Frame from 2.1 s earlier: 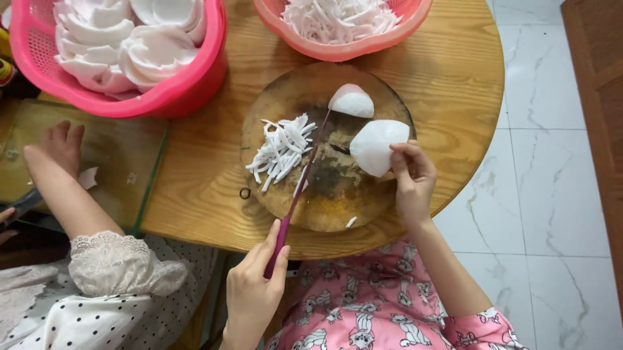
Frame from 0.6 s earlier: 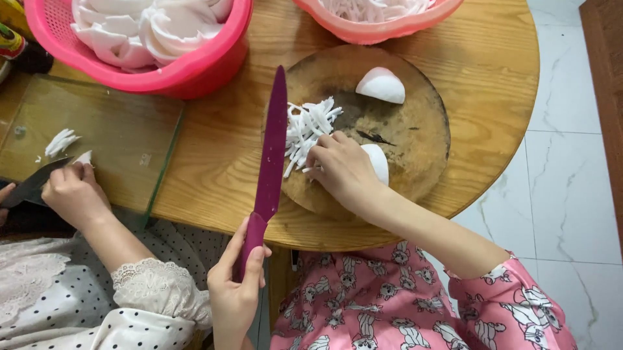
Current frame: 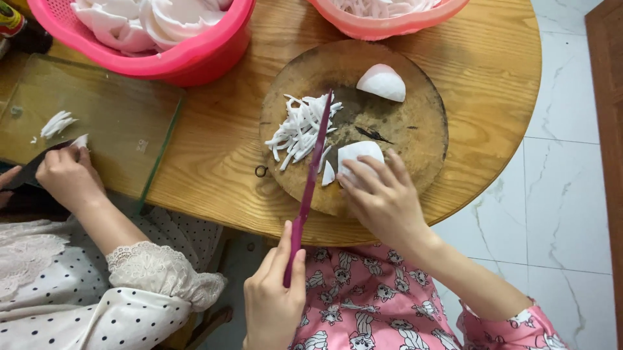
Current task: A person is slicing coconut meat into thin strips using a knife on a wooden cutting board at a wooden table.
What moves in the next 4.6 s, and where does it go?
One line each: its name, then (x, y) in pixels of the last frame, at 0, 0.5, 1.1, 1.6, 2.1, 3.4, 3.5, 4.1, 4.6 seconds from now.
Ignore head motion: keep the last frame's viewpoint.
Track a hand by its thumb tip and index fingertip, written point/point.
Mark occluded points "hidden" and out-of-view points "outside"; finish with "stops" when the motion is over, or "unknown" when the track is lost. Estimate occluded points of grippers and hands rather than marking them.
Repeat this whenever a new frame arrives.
purple kitchen knife: (310, 190) (326, 188) (295, 176) (321, 185) (312, 177) (332, 183) (331, 187) (337, 186) (338, 180)
left hand: (300, 255)/(288, 222) (325, 255)/(308, 222) (294, 241)/(278, 209) (314, 245)/(302, 213) (300, 234)/(289, 206) (327, 244)/(314, 211) (328, 247)/(314, 214) (338, 252)/(325, 221) (334, 239)/(320, 208)
right hand: (344, 190)/(340, 175) (378, 176)/(372, 161) (385, 174)/(382, 155) (387, 171)/(384, 153) (389, 171)/(387, 153) (362, 184)/(366, 167) stops

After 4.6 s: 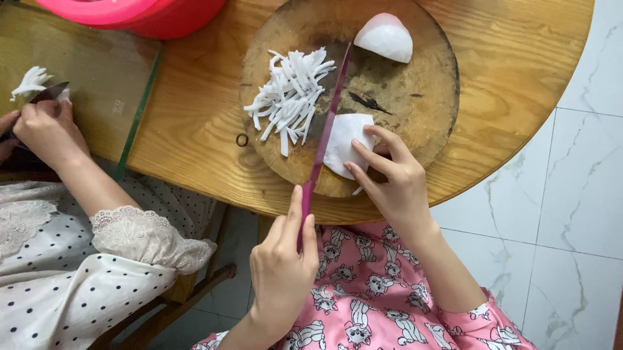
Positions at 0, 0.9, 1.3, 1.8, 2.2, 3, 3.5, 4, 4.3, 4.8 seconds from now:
purple kitchen knife: (319, 156) (325, 145) (315, 152) (324, 154) (332, 153) (320, 153) (332, 140) (338, 150) (317, 138) (329, 154)
left hand: (311, 221)/(297, 187) (315, 218)/(303, 185) (306, 223)/(289, 188) (317, 228)/(302, 193) (332, 226)/(318, 194) (309, 222)/(297, 187) (329, 210)/(312, 177) (319, 227)/(323, 190) (306, 214)/(290, 179) (316, 227)/(303, 192)

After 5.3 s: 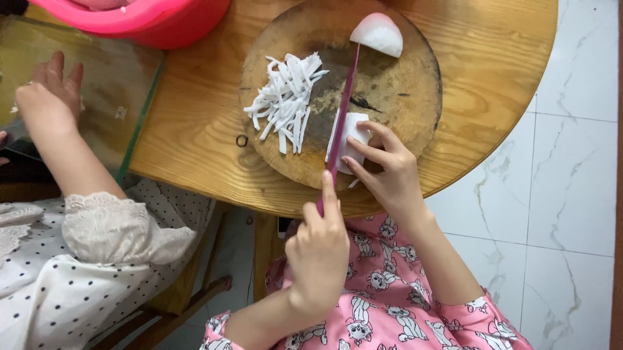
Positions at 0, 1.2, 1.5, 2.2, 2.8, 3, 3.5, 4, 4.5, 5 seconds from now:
purple kitchen knife: (338, 134) (327, 150) (337, 140) (332, 148) (324, 149) (329, 151) (342, 136) (341, 133) (329, 145) (337, 140)
left hand: (322, 221)/(324, 178) (316, 217)/(305, 183) (335, 211)/(318, 180) (318, 221)/(310, 185) (311, 218)/(300, 182) (318, 220)/(308, 184) (336, 207)/(326, 175) (330, 204)/(318, 170) (319, 216)/(303, 182) (330, 215)/(314, 182)

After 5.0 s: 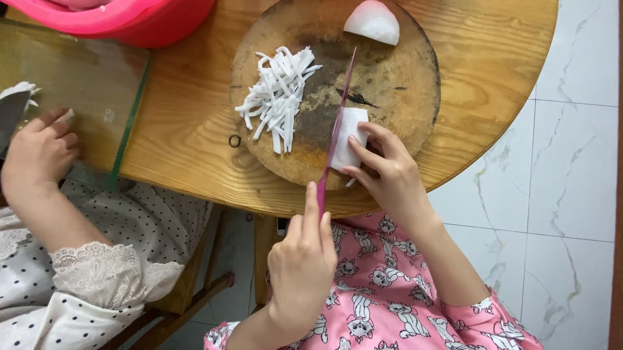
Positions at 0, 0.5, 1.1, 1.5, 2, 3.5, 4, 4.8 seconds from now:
purple kitchen knife: (333, 139) (335, 148) (295, 139) (330, 150) (337, 128) (310, 154) (320, 137) (315, 146)
broad white coconut meat piece: (349, 139) (351, 139) (348, 141) (351, 140) (350, 140) (331, 139) stops
left hand: (328, 217)/(311, 184) (334, 221)/(319, 191) (296, 208)/(279, 175) (321, 222)/(307, 187) (335, 197)/(320, 167) (306, 224)/(288, 190) (331, 213)/(307, 186) (317, 227)/(296, 194)
right hand: (347, 166)/(352, 142) (344, 166)/(352, 142) (342, 169)/(350, 143) (343, 168)/(351, 144) (342, 167)/(348, 142) (330, 164)/(330, 141) stops

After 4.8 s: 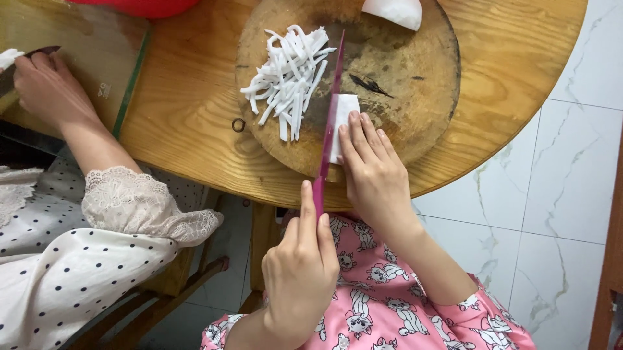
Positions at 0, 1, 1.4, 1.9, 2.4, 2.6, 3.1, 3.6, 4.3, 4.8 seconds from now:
purple kitchen knife: (328, 134) (335, 152) (337, 108) (335, 119) (334, 119) (336, 117) (335, 149) (333, 140) (336, 130) (340, 122)
left hand: (325, 220)/(305, 184) (341, 231)/(322, 201) (338, 182)/(321, 149) (335, 210)/(323, 176) (335, 213)/(320, 178) (338, 209)/(324, 173) (340, 228)/(326, 195) (330, 224)/(315, 189) (329, 216)/(315, 181) (344, 205)/(330, 169)

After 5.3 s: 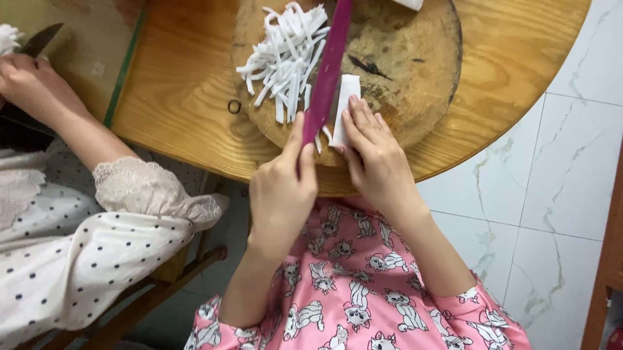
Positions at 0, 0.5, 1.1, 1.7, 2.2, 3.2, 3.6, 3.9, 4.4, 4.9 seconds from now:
purple kitchen knife: (323, 87) (294, 104) (324, 128) (321, 97) (321, 106) (240, 103) (306, 117) (323, 117) (331, 122) (332, 123)
left hand: (310, 149)/(303, 115) (271, 182)/(270, 147) (314, 203)/(304, 166) (279, 158)/(278, 122) (283, 180)/(283, 143) (233, 184)/(217, 151) (285, 205)/(272, 167) (308, 215)/(294, 176) (310, 215)/(302, 174) (317, 213)/(308, 174)
right hand: (338, 145)/(341, 112) (341, 143)/(341, 112) (341, 144)/(341, 117) (358, 135)/(345, 116) (372, 159)/(354, 152) (304, 63)/(275, 38) (340, 123)/(340, 101) (342, 138)/(342, 113) stops

